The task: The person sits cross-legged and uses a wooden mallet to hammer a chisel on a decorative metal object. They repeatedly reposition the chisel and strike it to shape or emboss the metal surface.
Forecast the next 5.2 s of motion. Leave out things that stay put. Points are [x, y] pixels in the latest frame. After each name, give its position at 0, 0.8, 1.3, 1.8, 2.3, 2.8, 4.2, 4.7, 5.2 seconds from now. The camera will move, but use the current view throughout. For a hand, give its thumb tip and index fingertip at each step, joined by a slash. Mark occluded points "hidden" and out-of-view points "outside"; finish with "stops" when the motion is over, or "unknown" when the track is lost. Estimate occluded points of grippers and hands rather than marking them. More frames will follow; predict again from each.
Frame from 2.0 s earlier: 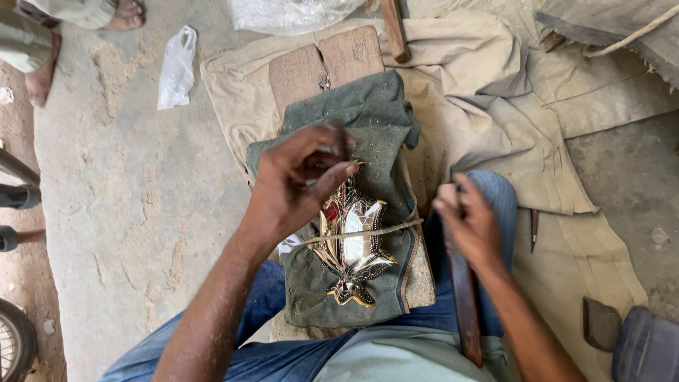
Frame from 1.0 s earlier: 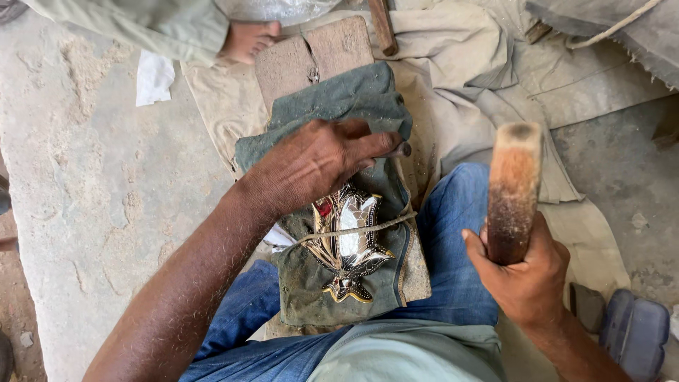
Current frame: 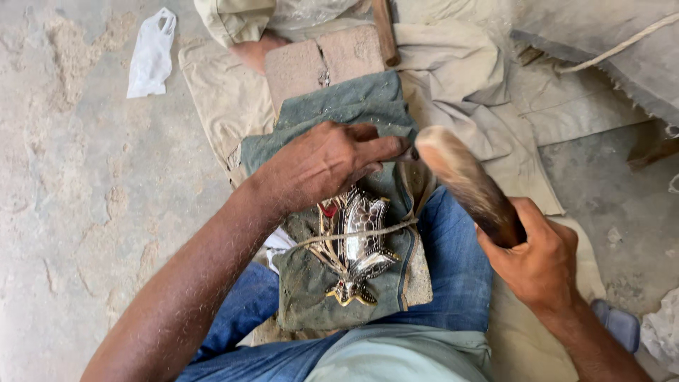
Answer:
wooden mallet stick: [472, 189] [492, 193] [614, 195] [528, 194] [630, 185] [521, 181] [476, 157] [492, 143] [560, 123]
small steel chisel: [405, 154] [411, 158] [411, 164] [410, 166] [407, 167] [398, 160] [362, 154] [357, 154] [307, 150]
left hand: [381, 167]/[406, 144] [380, 162]/[417, 148] [375, 159]/[409, 152] [372, 162]/[412, 151] [377, 167]/[406, 151] [377, 170]/[400, 149] [364, 166]/[366, 143] [358, 163]/[356, 138] [334, 160]/[320, 139]
right hand: [483, 226]/[504, 211] [502, 228]/[526, 216] [514, 219]/[534, 218] [520, 224]/[550, 211] [535, 219]/[558, 211] [541, 217]/[568, 195] [534, 198]/[546, 156] [529, 178]/[550, 147] [536, 179]/[559, 162]

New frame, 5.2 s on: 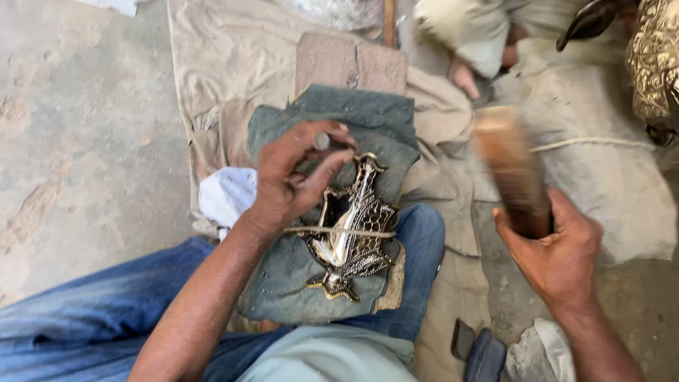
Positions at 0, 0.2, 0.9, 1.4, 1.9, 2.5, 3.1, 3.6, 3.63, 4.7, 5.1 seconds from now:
wooden mallet stick: [515, 175] [450, 225] [443, 197] [432, 195] [426, 185] [429, 175] [431, 155] [411, 156] [407, 151] [412, 148] [406, 153]
small steel chisel: [327, 143] [334, 154] [351, 162] hidden hidden hidden [362, 157] [362, 162] [362, 160] stops
left hand: [350, 160]/[346, 137] [351, 171]/[348, 145] [353, 173]/[356, 152] [350, 180]/[364, 156] [358, 177]/[365, 155] [362, 176]/[367, 154] [360, 177]/[363, 150] [363, 177]/[364, 154] [364, 177]/[365, 155] [366, 178]/[360, 148] [363, 180]/[357, 155]
right hand: [491, 213]/[508, 203] [426, 251]/[436, 240] [476, 228]/[488, 206] [482, 214]/[493, 193] [475, 216]/[492, 190] [480, 201]/[489, 174] [476, 196]/[487, 159] [473, 197]/[480, 165] [472, 197]/[479, 166] [486, 192]/[485, 156] [474, 192]/[477, 162]

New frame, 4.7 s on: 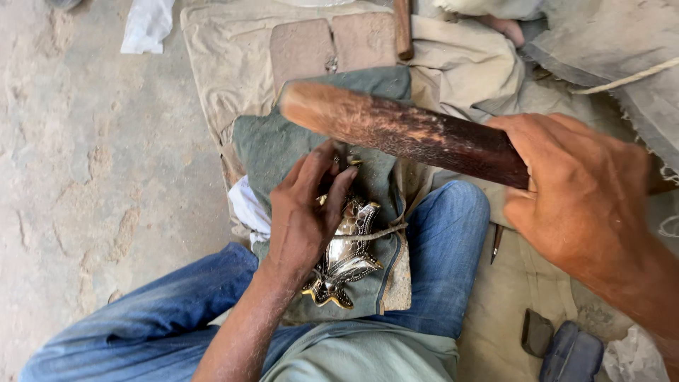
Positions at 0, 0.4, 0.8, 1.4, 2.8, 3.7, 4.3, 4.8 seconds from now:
wooden mallet stick: [408, 133] [410, 137] [427, 126] [487, 200] hidden [512, 283] [483, 116] [425, 139]
small steel chisel: [339, 152] [343, 155] [344, 150] [299, 184] [297, 321] [308, 163] [345, 145] [349, 148]
thin holding rope: [361, 238] [361, 238] [361, 238] [361, 238] [343, 288] [347, 269] stops
left hand: [354, 174]/[340, 143] [354, 176]/[341, 151] [353, 175]/[336, 152] [317, 199]/[302, 183] [310, 309]/[316, 287] [325, 185]/[323, 167] [360, 163]/[344, 132] [357, 173]/[346, 153]
right hand: [521, 176]/[508, 129] [511, 176]/[507, 137] [510, 170]/[501, 122] [487, 256]/[497, 220] [400, 286]/[395, 255] [502, 306]/[519, 249] [609, 158]/[579, 117] [565, 151]/[504, 96]

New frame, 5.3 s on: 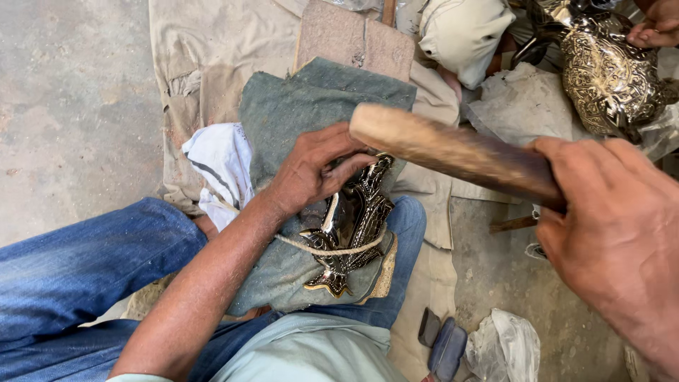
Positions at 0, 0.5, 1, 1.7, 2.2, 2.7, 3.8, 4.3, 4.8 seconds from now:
wooden mallet stick: [462, 156] [522, 114] [484, 153] [564, 108] [601, 118] hidden [365, 255] stops
small steel chisel: [371, 140] [379, 144] [378, 140] [385, 134] [385, 143] [238, 96] hidden hidden hidden
small white plastic bag: [71, 171] [71, 171] [71, 171] [71, 171] [71, 171] [71, 171] hidden [379, 297] [374, 295]
blue plastic case: [447, 349] [447, 349] [447, 349] [447, 349] [447, 349] [447, 349] [433, 314] [431, 303] [428, 301]
dark sharpening stone: [429, 327] [429, 327] [429, 327] [429, 327] [429, 327] [429, 327] [429, 327] [429, 327] [414, 304]
left hand: [372, 160]/[375, 139] [375, 162]/[381, 136] [380, 159]/[388, 126] [378, 159]/[387, 122] [374, 167]/[384, 129] [254, 123]/[254, 95] [323, 214]/[338, 201] [367, 322]/[369, 320] [340, 332]/[346, 323]
right hand: [551, 203]/[552, 147] [561, 184]/[572, 138] [553, 189]/[561, 145] [544, 197]/[555, 178] [538, 189]/[550, 147] unknown

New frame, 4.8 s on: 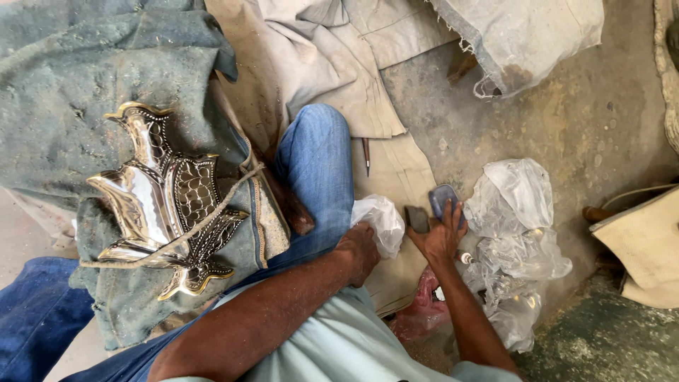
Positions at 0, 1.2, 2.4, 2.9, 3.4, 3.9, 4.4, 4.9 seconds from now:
wooden mallet stick: [289, 202] [289, 202] [314, 181] [133, 111] outside hidden [19, 33] outside
small steel chisel: hidden hidden [2, 66] [40, 74] [54, 72] [53, 81] [54, 90] [50, 83]
small white plastic bag: [379, 223] [401, 275] stops
blue plastic case: [445, 203] [451, 229] stops
dark sharpening stone: [417, 220] hidden hidden [306, 334] hidden hidden hidden hidden
left hand: [354, 277]/[361, 262] [319, 334]/[360, 313] [38, 110]/outside [71, 115]/[14, 43] [79, 120]/[28, 37] [78, 124]/[23, 48] [81, 125]/[20, 41] [78, 124]/[22, 46]
right hand: [407, 231]/[430, 222] [397, 248]/[406, 235] [338, 161]/[347, 132] [353, 172]/[365, 70] [373, 34]/outside outside [367, 2]/outside outside

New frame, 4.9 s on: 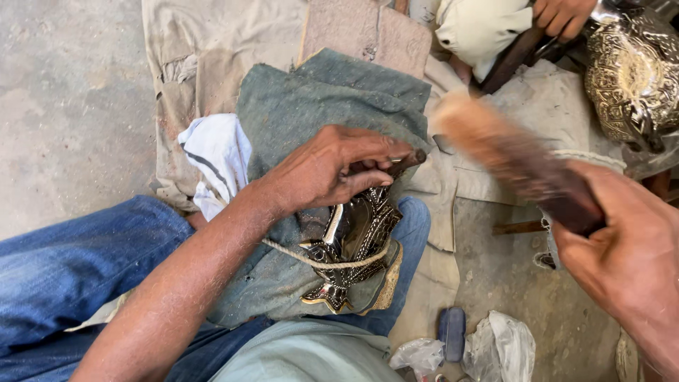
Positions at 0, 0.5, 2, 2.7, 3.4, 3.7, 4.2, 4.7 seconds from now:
wooden mallet stick: [520, 164] [604, 155] [582, 216] [566, 202] [536, 209] [566, 191] [516, 181] [662, 185]
small steel chisel: [408, 161] [411, 163] [425, 158] [421, 151] [407, 149] [400, 150] [395, 146] [399, 150]
left hand: [395, 183]/[419, 144] [393, 184]/[420, 143] [403, 171]/[424, 141] [404, 170]/[418, 139] [399, 168]/[412, 140] [397, 168]/[409, 136] [392, 166]/[403, 136] [391, 168]/[399, 141]
right hand: [586, 206]/[574, 174] [567, 218]/[577, 171] [539, 235]/[575, 220] [550, 226]/[588, 209] [554, 220]/[579, 197] [537, 213]/[567, 189] [543, 216]/[572, 197] [550, 209]/[583, 191]

